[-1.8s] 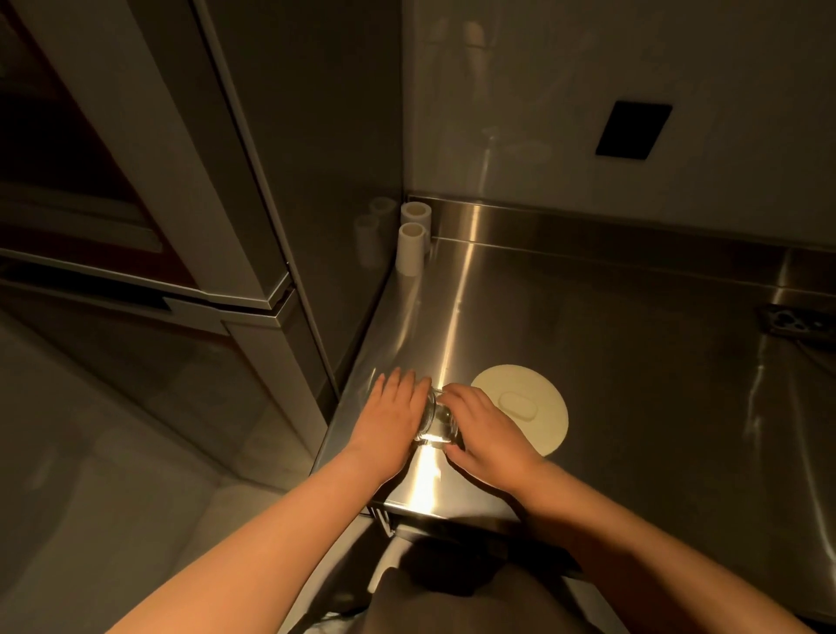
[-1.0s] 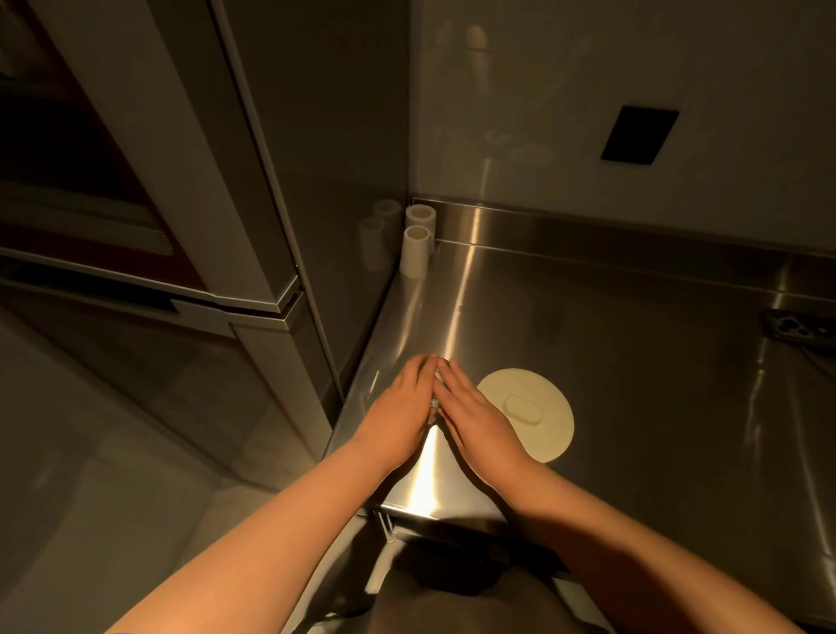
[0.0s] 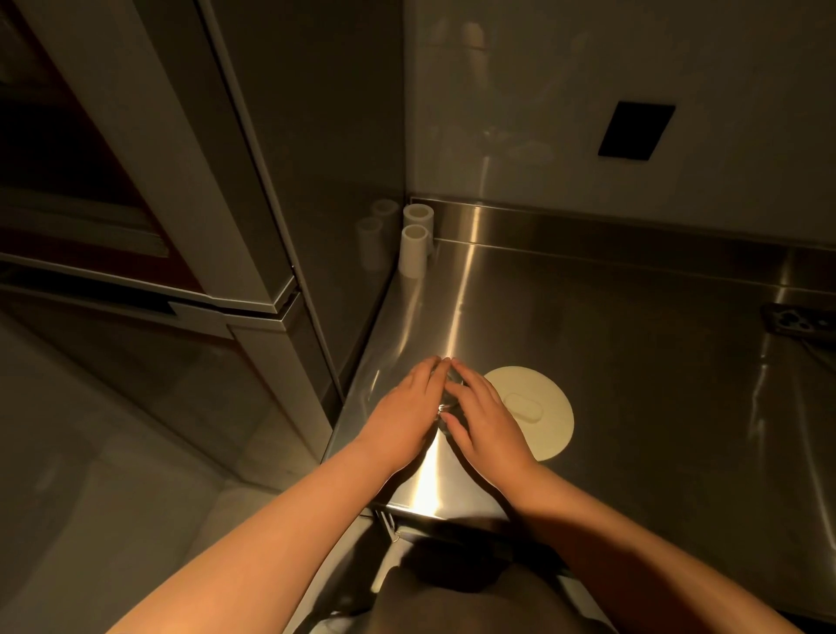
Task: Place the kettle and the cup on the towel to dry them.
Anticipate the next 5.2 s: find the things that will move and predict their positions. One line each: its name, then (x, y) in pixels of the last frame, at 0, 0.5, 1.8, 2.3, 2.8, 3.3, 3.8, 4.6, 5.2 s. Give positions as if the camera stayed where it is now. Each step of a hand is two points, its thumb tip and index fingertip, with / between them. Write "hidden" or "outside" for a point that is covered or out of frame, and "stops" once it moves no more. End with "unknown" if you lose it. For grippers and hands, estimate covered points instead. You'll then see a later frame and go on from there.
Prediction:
left hand: (438, 411)/(453, 354) (425, 395)/(440, 340) (567, 471)/(582, 422) (757, 531)/(742, 476) outside outside outside outside outside
right hand: (441, 412)/(439, 372) (441, 402)/(433, 362) (584, 465)/(590, 427) (809, 553)/(797, 538) outside outside outside outside outside

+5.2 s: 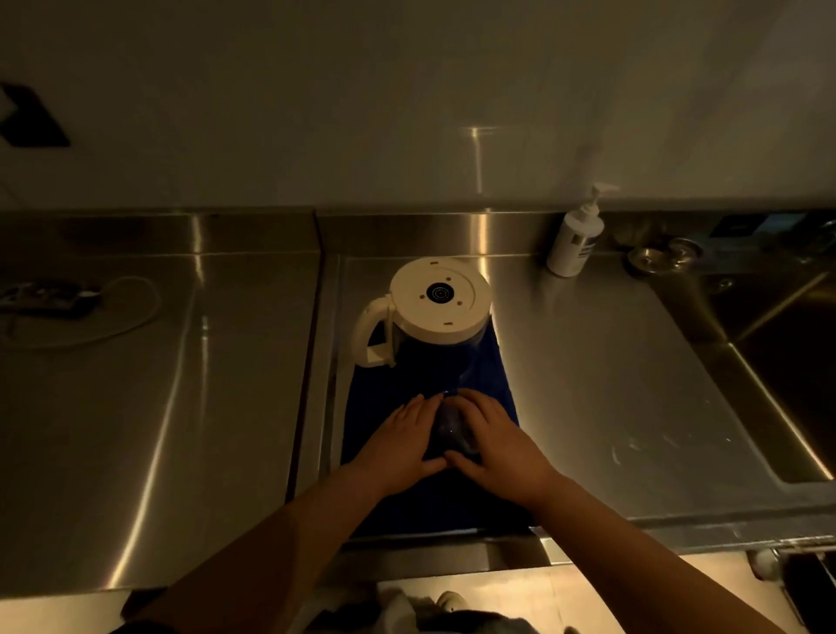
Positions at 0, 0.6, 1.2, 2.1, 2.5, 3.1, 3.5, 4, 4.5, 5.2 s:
clear glass cup: (451, 426) (464, 443) (455, 423) (440, 431) stops
glass kettle with cream handle: (438, 327) (438, 327) (438, 327) (436, 321) (437, 324) (446, 311) (456, 309) (468, 312) (471, 314) (452, 314)
left hand: (457, 457)/(442, 387) (467, 473)/(462, 404) (470, 452)/(448, 382) (393, 359)/(387, 302) (375, 353)/(384, 291) (411, 303)/(406, 265) (441, 279)/(447, 254) (452, 302)/(478, 240) (452, 302)/(462, 247) (467, 259)/(475, 239)
right hand: (445, 452)/(447, 392) (466, 473)/(463, 410) (469, 455)/(457, 414) (433, 369)/(429, 321) (432, 360)/(422, 323) (440, 333)/(430, 295) (468, 313)/(456, 263) (486, 305)/(491, 256) (483, 295)/(477, 256) (479, 277)/(483, 250)

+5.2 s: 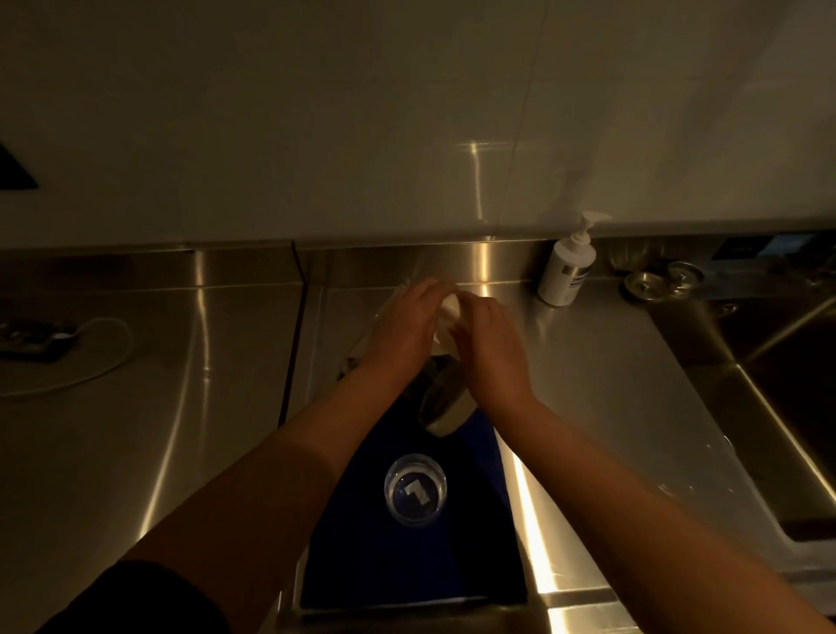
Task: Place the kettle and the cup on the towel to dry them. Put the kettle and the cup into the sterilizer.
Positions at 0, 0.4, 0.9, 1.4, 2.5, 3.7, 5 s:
clear glass cup: (415, 490) (415, 490) (415, 490) (415, 490) (424, 485) outside outside
glass kettle with cream handle: (431, 359) (414, 356) (422, 369) (440, 380) (451, 385) (1, 526) outside
left hand: (438, 311)/(449, 287) (433, 335)/(463, 294) (445, 370)/(455, 322) (467, 400)/(472, 350) (452, 500)/(417, 437) outside outside
right hand: (453, 329)/(457, 300) (445, 347)/(458, 307) (462, 380)/(467, 334) (486, 430)/(485, 363) (468, 428)/(470, 399) outside outside

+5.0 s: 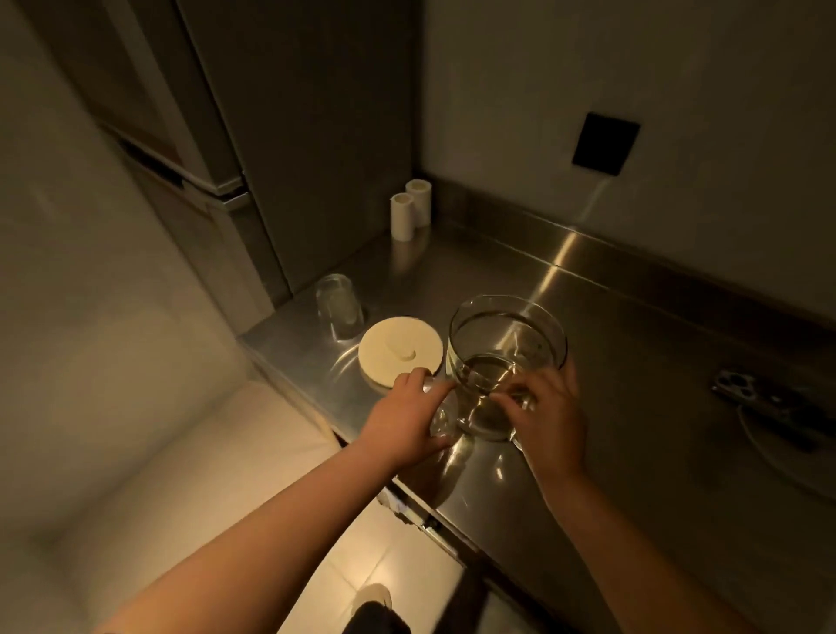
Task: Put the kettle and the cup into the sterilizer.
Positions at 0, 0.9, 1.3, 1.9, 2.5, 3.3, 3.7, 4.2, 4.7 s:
clear glass cup: (440, 409) (425, 409) (416, 410) (404, 406) stops
steel-framed glass sterilizer door: (202, 261) (202, 261) (202, 261) (202, 261) (202, 261) (202, 261) (179, 264) (162, 264) (97, 291)
left hand: (457, 430)/(457, 370) (430, 428)/(441, 370) (422, 417)/(423, 364) (290, 384)/(302, 349) (244, 340)/(264, 319) (131, 171)/(138, 141) (131, 185)/(146, 153) (123, 187)/(135, 154) (36, 237)/(42, 192)
right hand: (493, 399)/(504, 393) (484, 384)/(496, 381) (474, 377)/(484, 369) (297, 364)/(303, 342) (247, 333)/(265, 314) (147, 208)/(160, 176) (135, 204)/(146, 158) (128, 198)/(134, 156) (82, 235)/(86, 204)

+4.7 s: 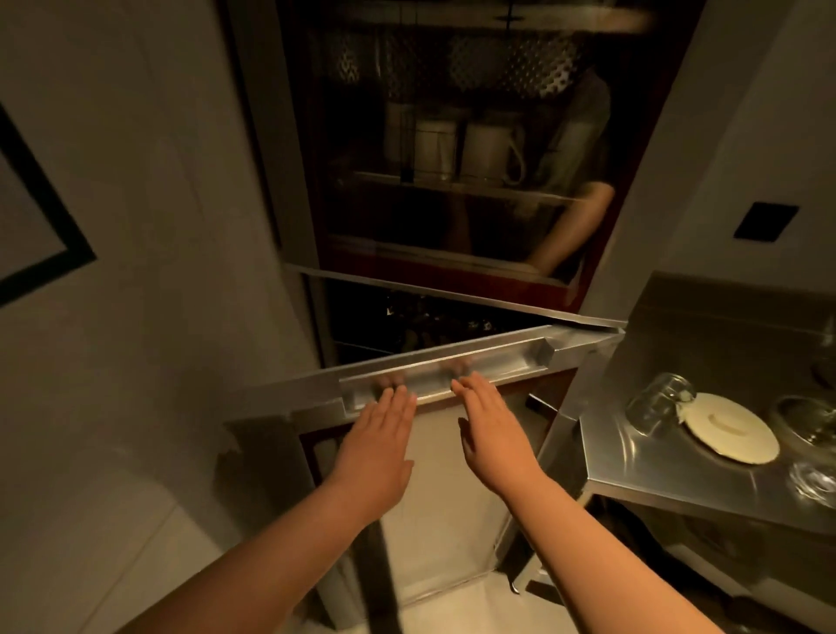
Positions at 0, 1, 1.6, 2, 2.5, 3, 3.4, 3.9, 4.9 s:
steel-framed glass sterilizer door: (431, 490) (560, 564) (644, 544) (612, 409) (648, 347) stops
left hand: (415, 446)/(412, 383) (601, 557)/(621, 473) (638, 472)/(663, 415) (629, 389)/(673, 373) (677, 406)/(715, 397) (769, 421)/(789, 403) (748, 425)/(766, 413) (721, 425)/(752, 422) (728, 429)/(751, 423)
right hand: (462, 421)/(454, 381) (588, 471)/(580, 429) (629, 506)/(648, 442) (612, 421)/(640, 372) (636, 413)/(670, 393) (745, 431)/(784, 410) (827, 410)/outside (826, 400)/outside outside

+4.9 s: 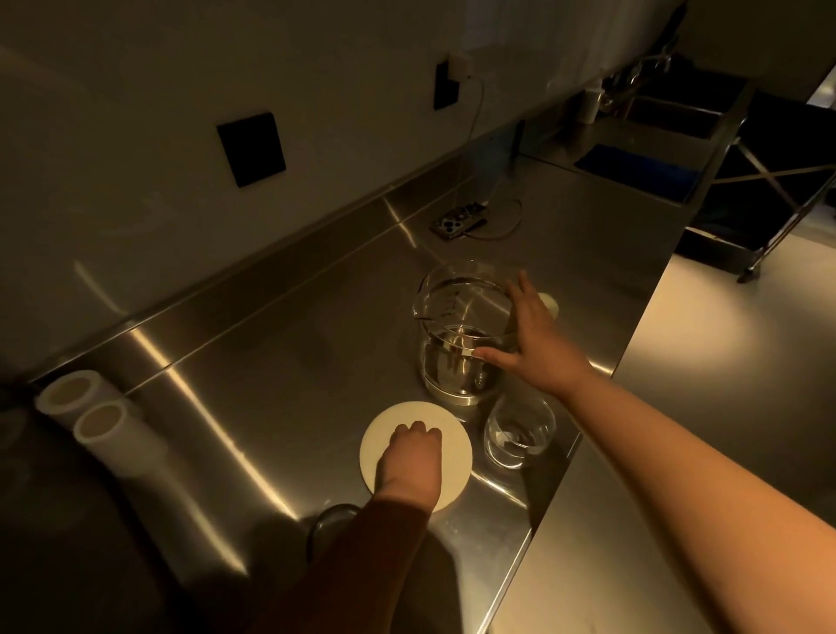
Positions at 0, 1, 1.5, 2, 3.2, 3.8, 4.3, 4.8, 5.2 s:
glass kettle with cream handle: (466, 337) (466, 337) (477, 319) (480, 319) (598, 274) hidden hidden hidden hidden
round cream kettle lid: (415, 456) (416, 455) (417, 456) (417, 455) (418, 398) outside hidden hidden hidden
left hand: (422, 465)/(429, 425) (421, 460)/(427, 424) (424, 460)/(427, 423) (426, 468)/(428, 422) (431, 422)/(434, 351) outside unknown
right hand: (472, 355)/(506, 277) (540, 356)/(511, 300) (534, 358)/(515, 306) (542, 344)/(515, 313) (687, 343)/(690, 273) unknown

